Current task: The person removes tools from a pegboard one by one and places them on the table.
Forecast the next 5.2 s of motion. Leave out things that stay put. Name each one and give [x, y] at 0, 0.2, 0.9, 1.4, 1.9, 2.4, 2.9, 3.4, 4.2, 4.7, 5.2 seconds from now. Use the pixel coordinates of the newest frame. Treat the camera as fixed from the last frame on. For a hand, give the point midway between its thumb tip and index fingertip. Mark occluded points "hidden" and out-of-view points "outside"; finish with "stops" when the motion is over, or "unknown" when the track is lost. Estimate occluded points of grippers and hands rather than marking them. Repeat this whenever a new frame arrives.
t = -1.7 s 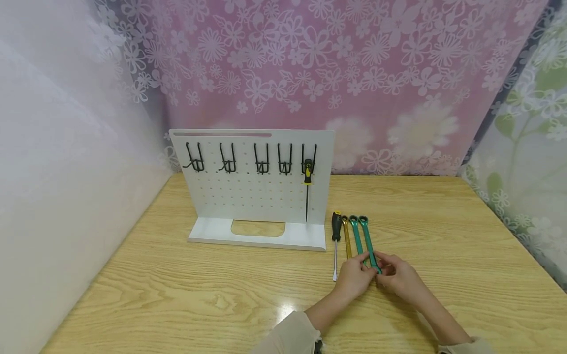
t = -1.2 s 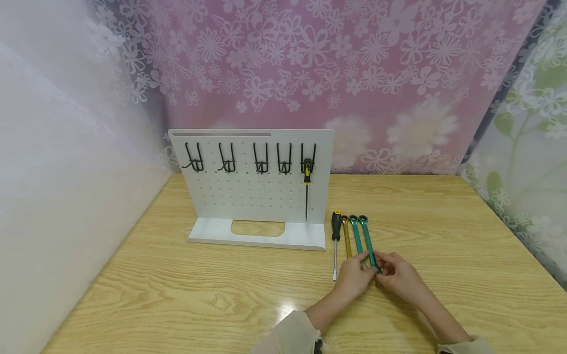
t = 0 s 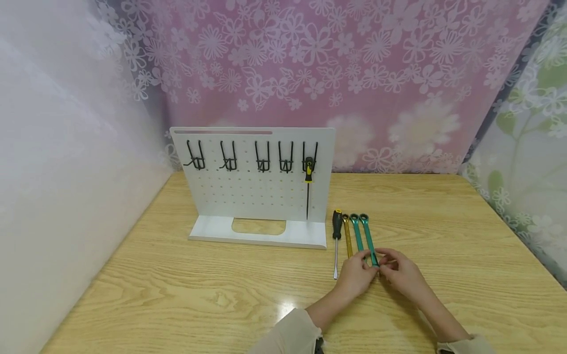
small screwdriver with black and yellow handle and dark shaft: [308, 185] [308, 185] [308, 185] [308, 185] [308, 185] [309, 186] [312, 190] [314, 195] [314, 199] [321, 199] [341, 201]
left hand: [379, 258] [382, 258] [369, 234] [332, 204] [309, 189] [315, 190] [318, 194] [320, 198] [320, 204] [328, 205] [349, 207]
right hand: [383, 258] [384, 254] [393, 237] [373, 216] [330, 209] [314, 213] [319, 219] [321, 226] [322, 235] [328, 238] [348, 239]

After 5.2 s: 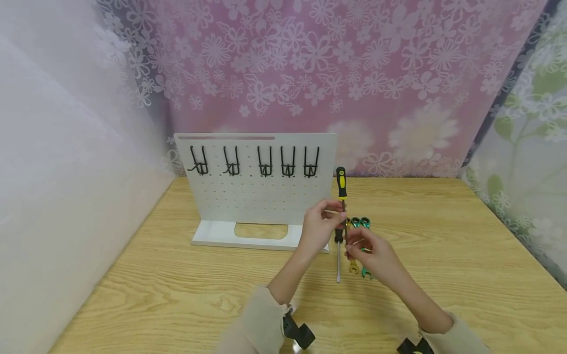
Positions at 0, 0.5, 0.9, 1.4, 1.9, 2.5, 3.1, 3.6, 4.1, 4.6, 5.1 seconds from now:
small screwdriver with black and yellow handle and dark shaft: [344, 205] [365, 211] [373, 214] [382, 218] [385, 223] [382, 230] [382, 231] [381, 232] [380, 236] stops
left hand: [351, 210] [371, 215] [381, 218] [388, 226] [392, 235] [389, 242] [390, 242] [390, 243] [388, 246] stops
right hand: [351, 242] [372, 242] [381, 244] [390, 247] [395, 251] [393, 255] [394, 254] [395, 255] [394, 257] stops

